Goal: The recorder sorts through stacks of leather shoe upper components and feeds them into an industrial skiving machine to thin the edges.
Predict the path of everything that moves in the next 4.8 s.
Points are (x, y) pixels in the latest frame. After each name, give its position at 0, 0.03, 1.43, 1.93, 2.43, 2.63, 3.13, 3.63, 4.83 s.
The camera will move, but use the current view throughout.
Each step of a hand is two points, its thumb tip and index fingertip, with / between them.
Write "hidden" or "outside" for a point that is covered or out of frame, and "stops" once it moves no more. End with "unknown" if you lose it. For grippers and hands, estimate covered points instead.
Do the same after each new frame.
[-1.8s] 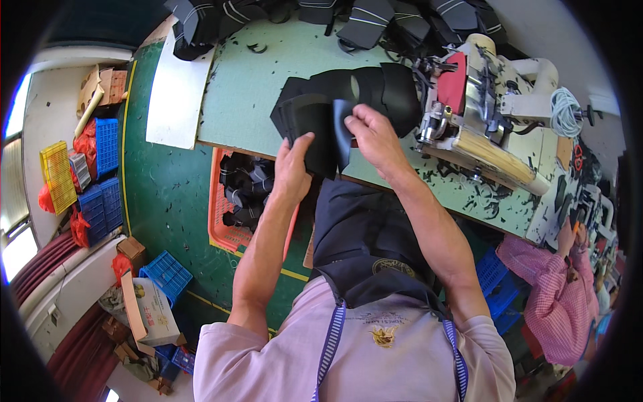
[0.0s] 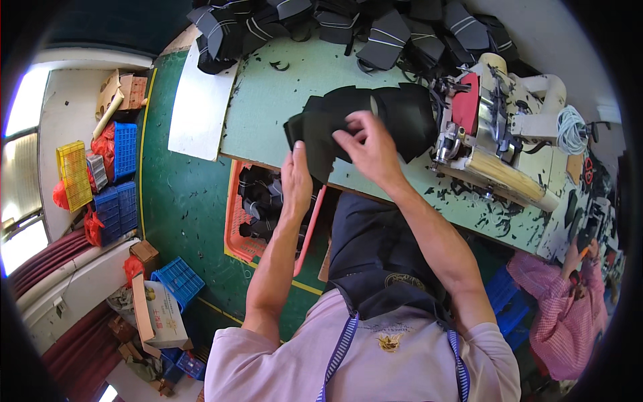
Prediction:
stack of black leather shoe pieces: (314, 139) (319, 139) (336, 117) (329, 115) (335, 122) (386, 140) (463, 176) (459, 166) (470, 166)
stack of black leather shoe pieces: (407, 118) (407, 118) (413, 99) (441, 149) stops
left hand: (300, 141)/(317, 144) (304, 141)/(322, 144) (315, 115)/(293, 110) (330, 129)/(306, 116) (335, 120)/(322, 111) (380, 111)/(381, 90) (480, 139)/(476, 131) (478, 132)/(461, 121) (469, 137)/(456, 120)
right hand: (345, 128)/(361, 112) (335, 136)/(349, 122) (382, 113)/(399, 96) (338, 136)/(352, 107) (349, 136)/(353, 113) (401, 161)/(390, 139) (473, 191)/(469, 173) (486, 180)/(481, 168) (485, 191)/(486, 178)

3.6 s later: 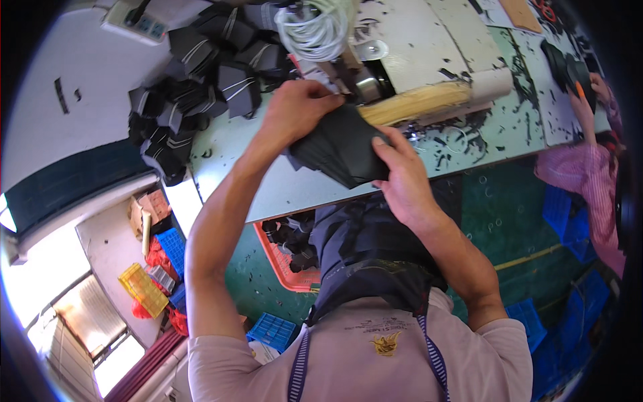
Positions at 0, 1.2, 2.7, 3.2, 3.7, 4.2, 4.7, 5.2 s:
stack of black leather shoe pieces: (342, 147) (358, 135) (374, 132) (384, 130) (332, 205) (345, 179) (350, 139) (365, 133)
left hand: (337, 101)/(325, 102) (335, 112)/(324, 104) (336, 108)/(332, 106) (336, 106)/(331, 97) (330, 216)/(330, 173) (325, 164)/(323, 153) (340, 113)/(333, 112) (336, 116)/(336, 111)
right hand: (376, 138)/(368, 128) (385, 148)/(387, 131) (398, 150)/(404, 131) (398, 151)/(405, 131) (363, 204)/(383, 157) (367, 188)/(368, 170) (390, 130)/(387, 127) (399, 133)/(403, 119)

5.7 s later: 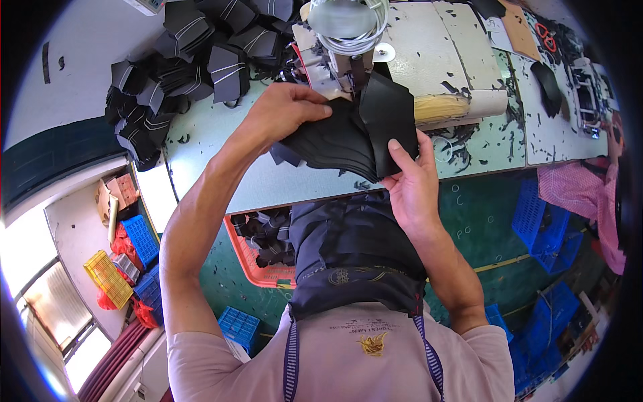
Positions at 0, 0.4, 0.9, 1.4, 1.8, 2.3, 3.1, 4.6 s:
stack of black leather shoe pieces: (360, 131) (361, 127) (376, 122) (381, 123) (389, 121) (393, 119) (327, 267) (348, 122)
left hand: (330, 110)/(325, 104) (327, 112)/(324, 106) (341, 105)/(333, 99) (336, 110)/(332, 107) (335, 111)/(329, 106) (334, 109)/(329, 103) (311, 273)/(321, 253) (338, 106)/(331, 105)
right hand: (397, 141)/(405, 127) (400, 140)/(407, 126) (411, 140)/(421, 126) (414, 144)/(425, 131) (419, 142)/(427, 131) (421, 143)/(427, 128) (341, 266)/(335, 236) (405, 104)/(396, 89)

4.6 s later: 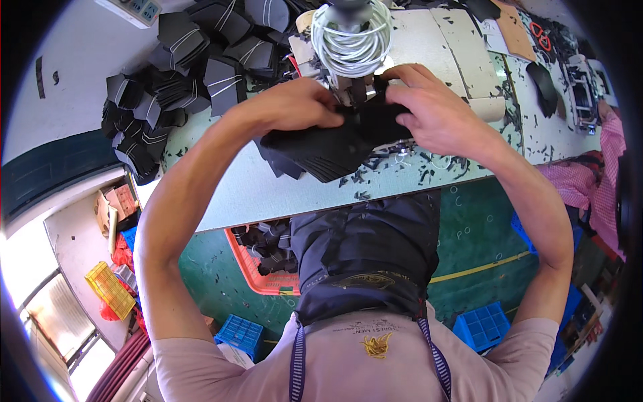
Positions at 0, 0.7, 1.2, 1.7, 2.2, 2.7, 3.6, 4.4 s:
stack of black leather shoe pieces: (347, 136) (345, 139) (349, 139) (350, 133) (359, 130) (364, 130) (389, 134) (448, 72)
stack of black leather shoe pieces: (281, 163) (281, 163) (281, 163) (281, 163) (281, 163) (281, 163) (281, 163) (289, 124)
left hand: (336, 119)/(330, 118) (332, 122)/(324, 113) (337, 119)/(331, 111) (335, 122)/(330, 112) (336, 124)/(333, 113) (329, 128)/(327, 120) (342, 114)/(331, 112) (289, 124)/(265, 129)
right hand: (404, 116)/(395, 101) (423, 113)/(404, 97) (419, 114)/(396, 93) (418, 115)/(391, 94) (418, 110)/(392, 86) (422, 114)/(397, 87) (437, 122)/(407, 105) (402, 158)/(405, 127)

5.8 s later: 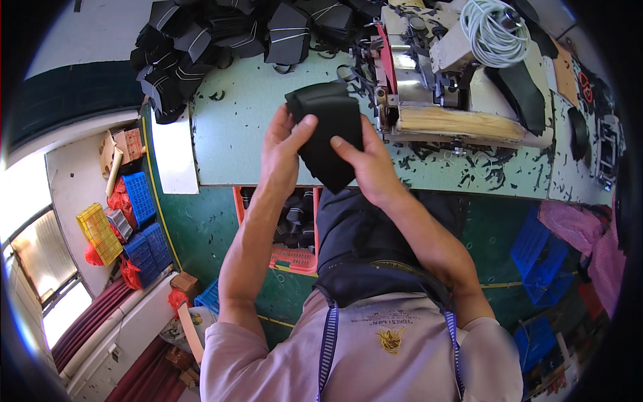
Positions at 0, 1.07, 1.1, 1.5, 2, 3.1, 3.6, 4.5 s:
stack of black leather shoe pieces: (328, 133) (443, 157) (443, 158) (424, 142) (437, 137) (454, 133) (461, 133) (474, 135)
left hand: (313, 117)/(305, 96) (397, 113)/(398, 76) (403, 113)/(403, 82) (404, 102)/(386, 95) (403, 98)/(391, 93) (408, 99)/(393, 89) (410, 97)/(399, 89) (408, 96)/(400, 87)
right hand: (336, 138)/(335, 114) (429, 160)/(419, 142) (430, 161)/(423, 143) (438, 149)/(425, 140) (440, 154)/(433, 138) (454, 154)/(448, 139) (455, 158)/(453, 139) (463, 165)/(460, 145)

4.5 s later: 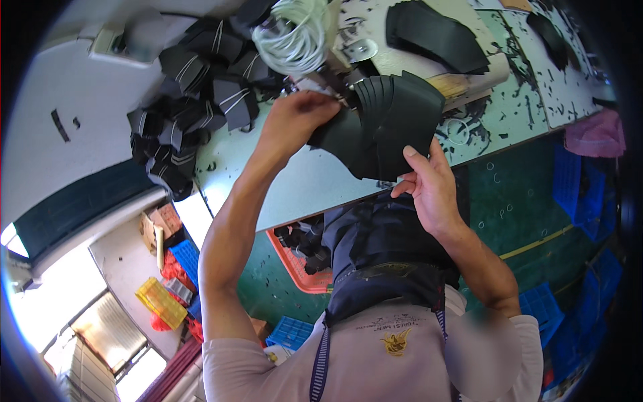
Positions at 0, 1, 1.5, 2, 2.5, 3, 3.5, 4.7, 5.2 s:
stack of black leather shoe pieces: (384, 124) (338, 271) (328, 171) (346, 148) (347, 150) (354, 143) (364, 139) stops
left hand: (333, 112)/(328, 105) (336, 283)/(344, 245) (329, 133)/(324, 124) (329, 118)/(331, 112) (331, 115)/(326, 112) (332, 105)/(325, 102) (328, 113)/(329, 105) (329, 116)/(328, 109) (333, 107)/(325, 100)
right hand: (408, 151)/(407, 129) (356, 278)/(351, 245) (340, 174)/(326, 165) (364, 144)/(349, 139) (365, 155)/(358, 140) (369, 151)/(370, 133) (374, 150)/(378, 133) (380, 155)/(378, 135) (382, 157)/(379, 137)

